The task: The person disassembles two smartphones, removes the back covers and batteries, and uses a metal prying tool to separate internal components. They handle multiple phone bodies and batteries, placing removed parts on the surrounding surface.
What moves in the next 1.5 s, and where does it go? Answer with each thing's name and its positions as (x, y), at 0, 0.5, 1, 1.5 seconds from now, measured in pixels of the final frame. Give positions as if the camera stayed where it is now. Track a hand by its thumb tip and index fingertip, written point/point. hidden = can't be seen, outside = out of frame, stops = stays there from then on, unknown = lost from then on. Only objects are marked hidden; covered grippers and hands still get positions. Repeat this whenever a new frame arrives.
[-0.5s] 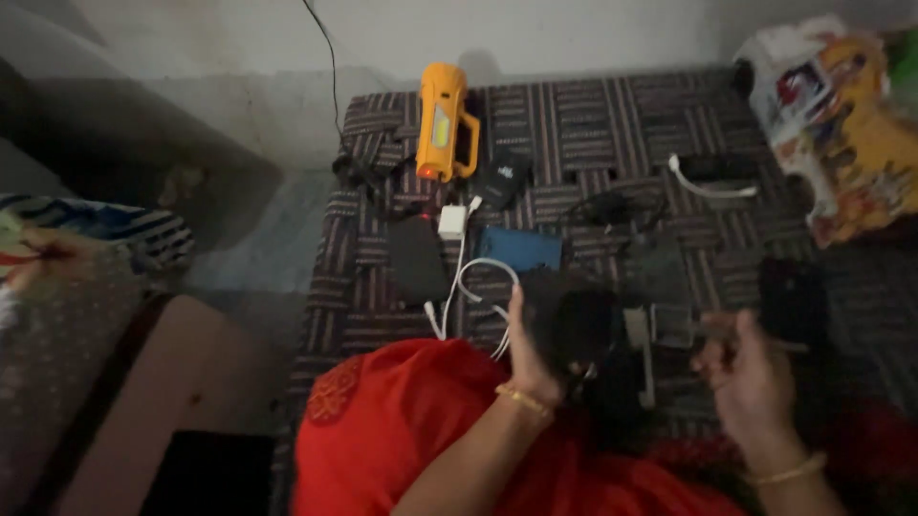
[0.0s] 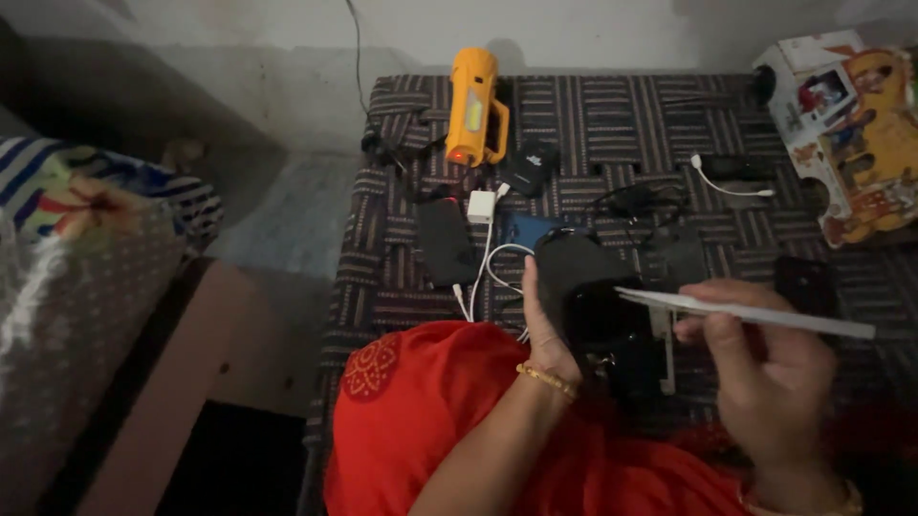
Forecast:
metal tweezers: (746, 311) (743, 329) (739, 349) (723, 349)
right hand: (711, 308)/(696, 294) (678, 316)/(688, 299) (737, 340)/(740, 322) (703, 334)/(714, 321)

